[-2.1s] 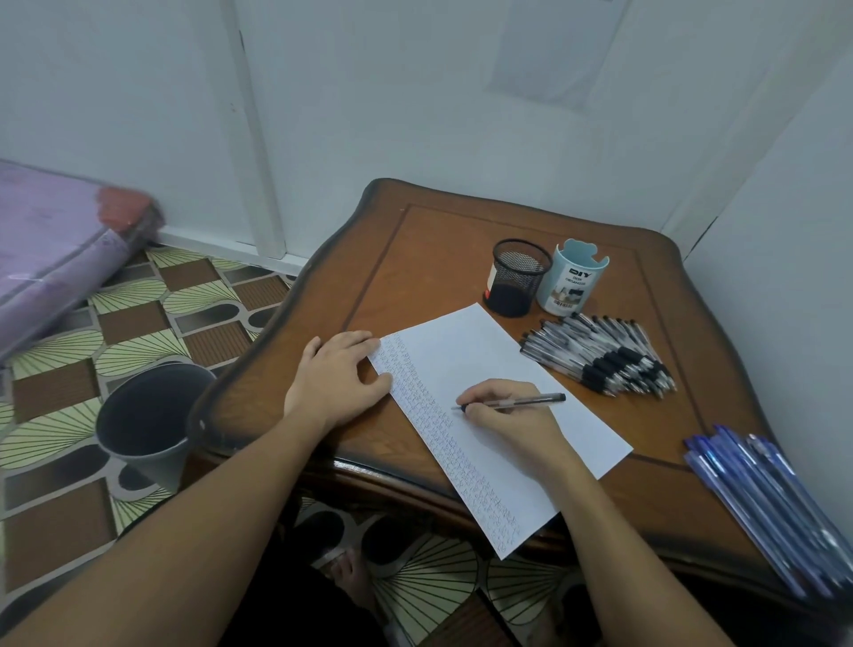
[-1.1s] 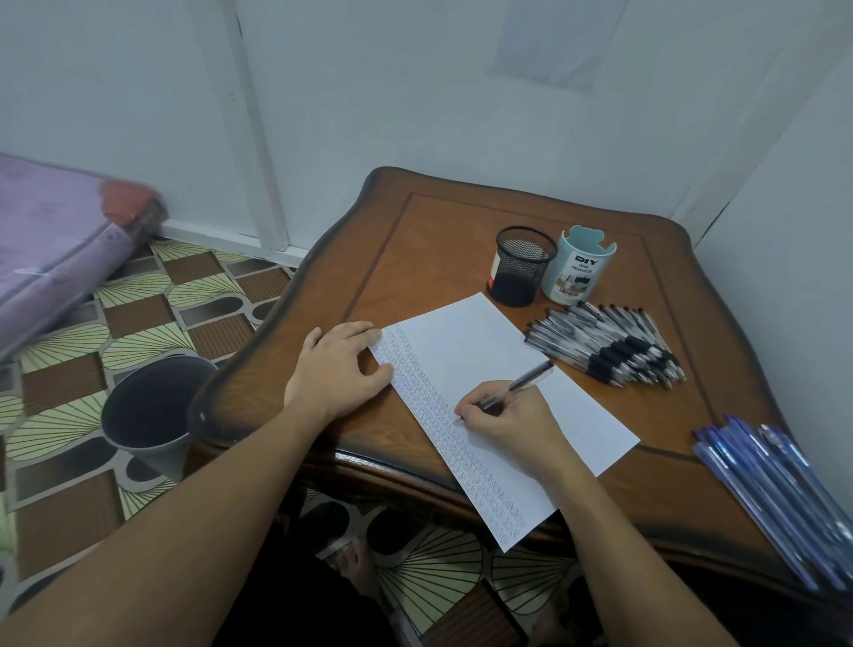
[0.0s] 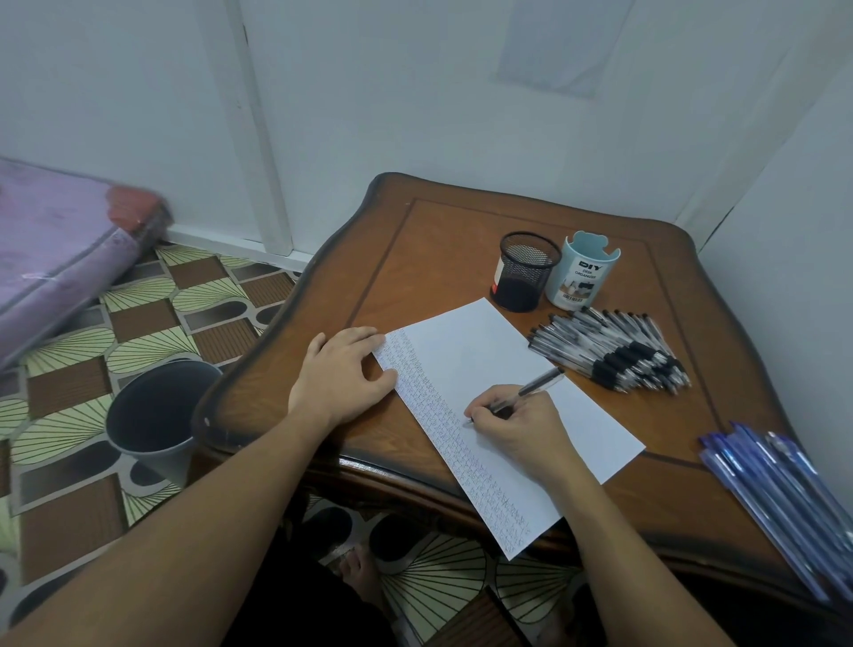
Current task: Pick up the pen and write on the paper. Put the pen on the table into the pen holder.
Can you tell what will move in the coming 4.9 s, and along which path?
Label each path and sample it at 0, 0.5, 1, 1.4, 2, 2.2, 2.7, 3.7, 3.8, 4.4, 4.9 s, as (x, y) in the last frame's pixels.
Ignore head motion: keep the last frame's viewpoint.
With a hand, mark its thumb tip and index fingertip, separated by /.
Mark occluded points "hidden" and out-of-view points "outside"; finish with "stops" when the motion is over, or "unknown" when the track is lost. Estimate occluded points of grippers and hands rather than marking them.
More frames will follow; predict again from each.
black ballpoint pen: (518, 394) (518, 393) (536, 370) (522, 357) (545, 348) (553, 348) (571, 302) (542, 241) (524, 251) (517, 297) (520, 298)
black mesh pen holder: (524, 272) (524, 272) (524, 272) (524, 272) (524, 272) (524, 272) (524, 272) (520, 271) (516, 282) (505, 334) (506, 333)
bunch of black pens: (592, 356) (592, 356) (592, 356) (592, 356) (592, 356) (592, 356) (592, 356) (592, 356) (592, 356) (592, 356) (567, 341)
left hand: (394, 368)/(386, 334) (395, 367)/(385, 333) (394, 367)/(384, 333) (394, 367)/(386, 335) (428, 382)/(392, 342) (425, 355)/(393, 339) (523, 289)/(494, 257) (545, 266)/(516, 224) (544, 277)/(513, 236) (520, 339)/(498, 282) (526, 335)/(499, 282)
right hand: (471, 413)/(464, 418) (474, 411)/(466, 421) (513, 363)/(491, 379) (488, 366)/(525, 319) (524, 363)/(535, 335) (532, 365)/(539, 342) (545, 325)/(578, 272) (549, 229)/(562, 195) (547, 235)/(561, 206) (554, 363)/(572, 288) (560, 374)/(554, 294)

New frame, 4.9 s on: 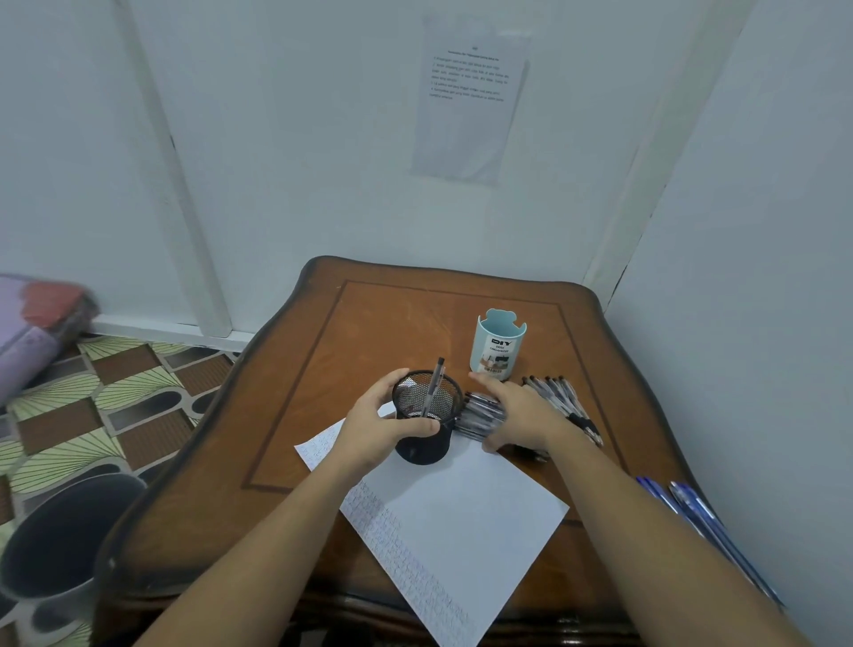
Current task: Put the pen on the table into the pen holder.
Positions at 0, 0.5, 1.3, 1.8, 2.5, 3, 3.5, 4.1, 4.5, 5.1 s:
black mesh pen holder: (426, 419) (426, 418) (426, 418) (425, 419) (420, 425) (420, 430) (429, 435) (455, 442) stops
bunch of black pens: (485, 419) (484, 421) (499, 431) (518, 395) (437, 351) (424, 378) (436, 385) (460, 397) stops
left hand: (439, 426)/(414, 372) (437, 425)/(415, 371) (434, 419)/(412, 367) (433, 422)/(413, 368) (432, 423)/(416, 366) (433, 426)/(423, 373) (443, 425)/(428, 373) (467, 434)/(458, 385) (465, 434)/(456, 382) (465, 433)/(453, 377)
right hand: (484, 450)/(472, 371) (484, 450)/(478, 382) (488, 446)/(454, 368) (489, 390)/(506, 315) (427, 349)/(475, 284) (410, 379)/(440, 326) (446, 410)/(437, 386) (446, 396)/(441, 351) (442, 391)/(437, 365) (448, 381)/(443, 352)

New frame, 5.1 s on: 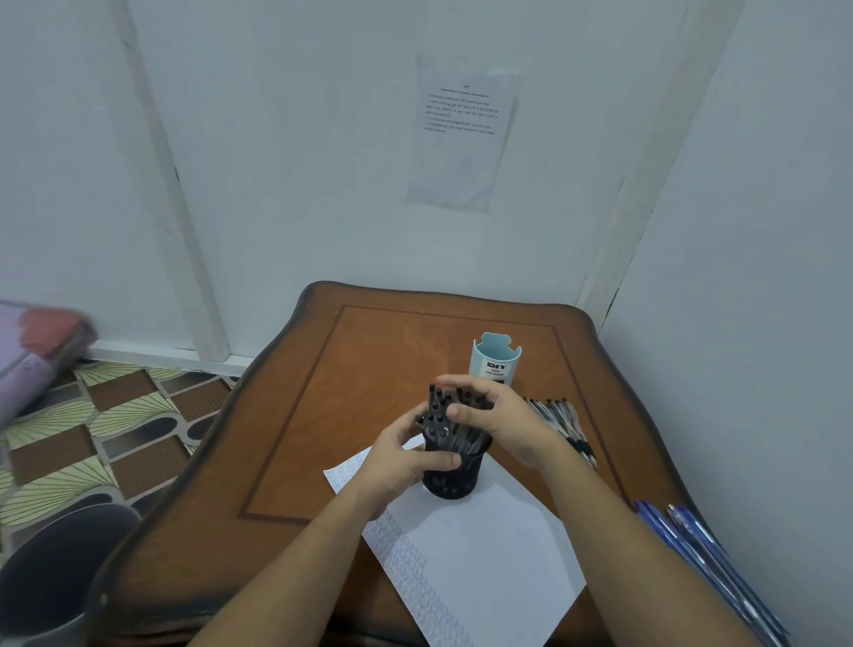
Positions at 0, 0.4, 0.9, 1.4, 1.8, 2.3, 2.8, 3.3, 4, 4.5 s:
bunch of black pens: (562, 424) (562, 424) (530, 421) (529, 432) (522, 438) (567, 391) (502, 379) (468, 385) (455, 401) (440, 395)
left hand: (461, 459)/(450, 402) (462, 458)/(450, 408) (453, 442)/(452, 409) (452, 445)/(450, 414) (453, 444)/(451, 414) (453, 438)/(451, 409) (454, 437)/(449, 406) (453, 435)/(448, 399) (450, 441)/(447, 401) (448, 443)/(444, 401)
right hand: (444, 407)/(439, 378) (501, 385)/(499, 374) (505, 446)/(540, 385) (515, 458)/(519, 386) (513, 467)/(509, 391) (540, 389)/(566, 359) (478, 386)/(541, 341) (454, 400)/(501, 364) (449, 422)/(462, 395) (435, 413)/(467, 325)

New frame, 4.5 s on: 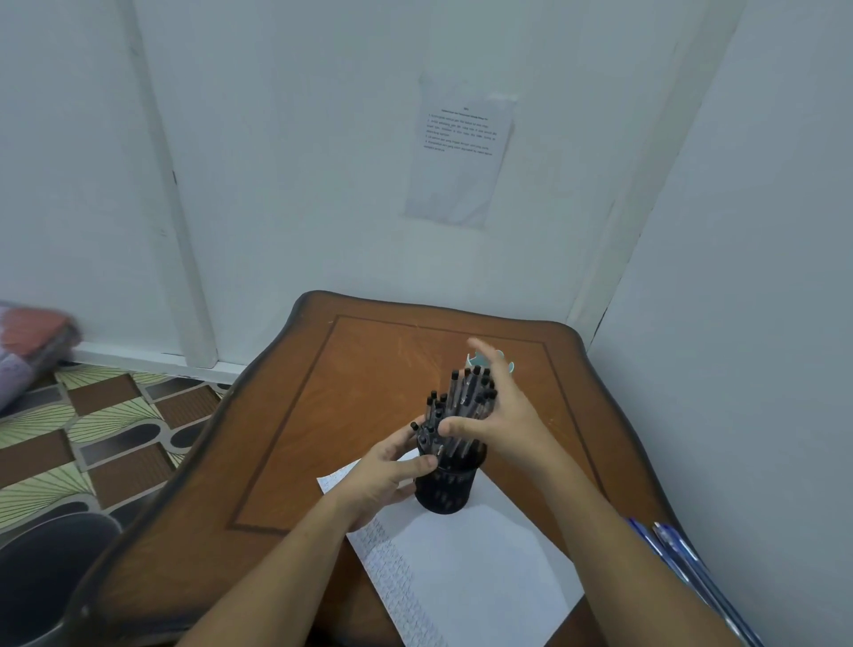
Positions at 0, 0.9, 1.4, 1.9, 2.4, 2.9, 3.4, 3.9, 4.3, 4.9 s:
bunch of black pens: (465, 411) (458, 414) (456, 421) (455, 423) (450, 426) (460, 426) stops
left hand: (442, 456)/(439, 414) (444, 454)/(439, 414) (442, 456)/(439, 413) (443, 456)/(440, 412) (444, 454)/(439, 414) (445, 455)/(442, 414) (459, 485)/(447, 418) (463, 476)/(449, 415) stops
right hand: (431, 426)/(464, 340) (435, 397)/(440, 383) (439, 409)/(443, 398) (449, 418)/(443, 404) (429, 415)/(431, 388) (448, 441)/(480, 362) (438, 471)/(455, 408) (450, 467)/(447, 400) (437, 446)/(468, 377) (454, 454)/(463, 359)

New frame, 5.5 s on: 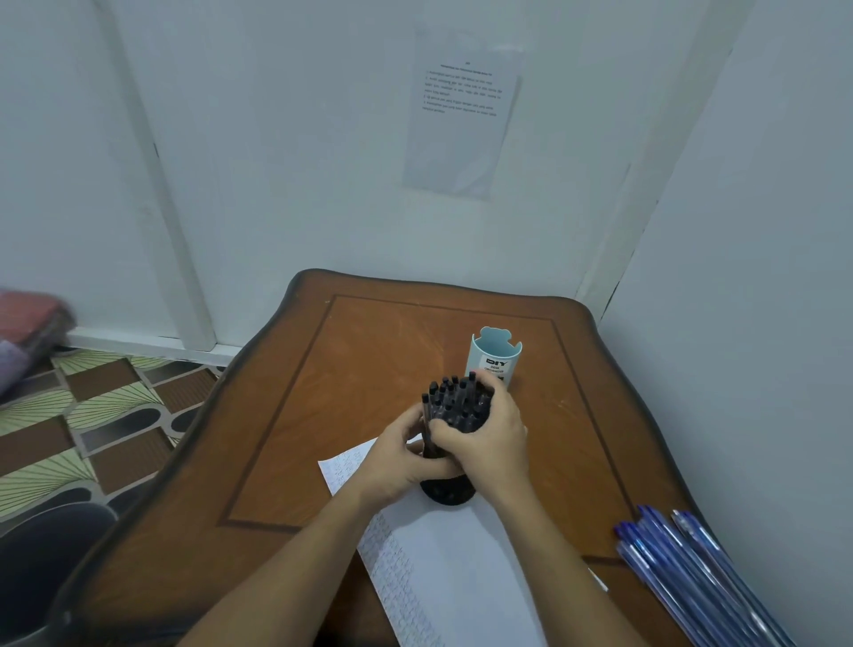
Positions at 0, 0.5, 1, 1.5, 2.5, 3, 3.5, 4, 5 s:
black mesh pen holder: (448, 476) (452, 476) (452, 476) (450, 479) (453, 476) (452, 477) (458, 480) (476, 491) (485, 496)
bunch of black pens: (458, 407) (465, 420) (466, 417) (450, 407) (461, 421) (461, 420) (464, 424) (483, 438) (496, 442)
left hand: (461, 466)/(456, 413) (467, 465)/(453, 401) (465, 465)/(455, 404) (464, 467)/(458, 413) (467, 469)/(454, 404) (467, 470)/(455, 405) (468, 469)/(463, 413) (481, 480)/(489, 427) (508, 495)/(488, 422)
right hand: (429, 422)/(462, 369) (454, 396)/(474, 344) (459, 427)/(449, 379) (412, 407)/(434, 385) (484, 417)/(451, 381) (483, 411)/(455, 378) (480, 439)/(455, 410) (484, 434)/(468, 405) (524, 463)/(496, 428)

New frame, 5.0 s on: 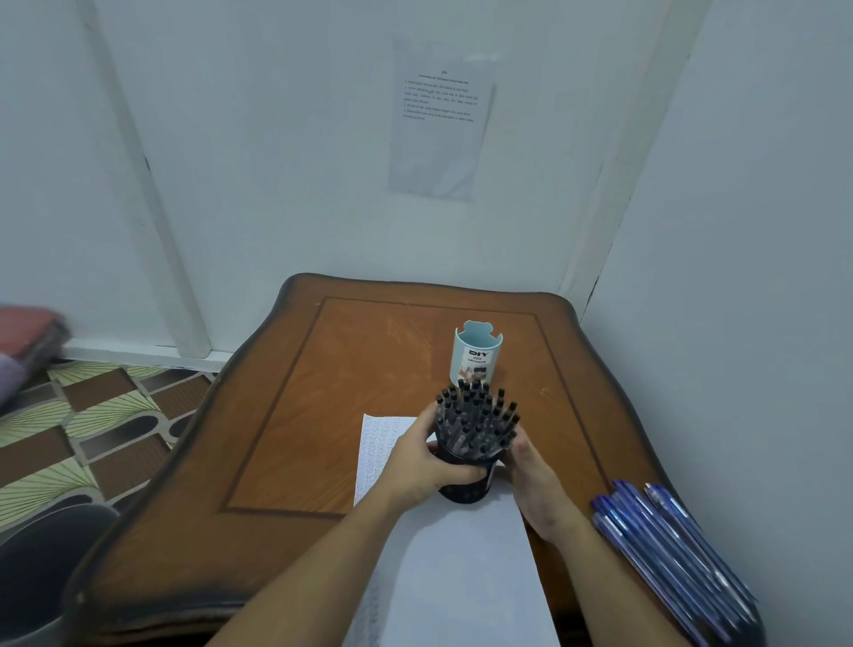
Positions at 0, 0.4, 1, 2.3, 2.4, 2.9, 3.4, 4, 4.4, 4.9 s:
black mesh pen holder: (467, 474) (419, 431) (395, 408) stops
bunch of black pens: (475, 423) (423, 383) (396, 365) stops
light blue pen holder: (475, 355) (475, 355) (475, 355) (455, 433) (445, 460) (448, 477) (462, 528) (484, 529) stops
bunch of blue pens: (676, 559) (676, 559) (676, 559) (676, 559) (676, 559) (676, 559) (676, 559) (628, 530) (592, 514) (590, 493)
left hand: (487, 471)/(468, 405) (439, 429)/(415, 376) (415, 402)/(386, 359) (415, 404)/(385, 357) (415, 404)/(384, 357) (426, 455)/(390, 409) (469, 503)/(453, 456) (485, 508)/(467, 452) stops
right hand: (496, 437)/(476, 411) (495, 445)/(468, 422) (503, 433)/(474, 427) (434, 455)/(469, 403) (421, 484)/(456, 425) (429, 504)/(456, 443) (533, 536)/(554, 449) (598, 537)/(633, 465) (562, 526)/(584, 480) (551, 476)/(566, 454)

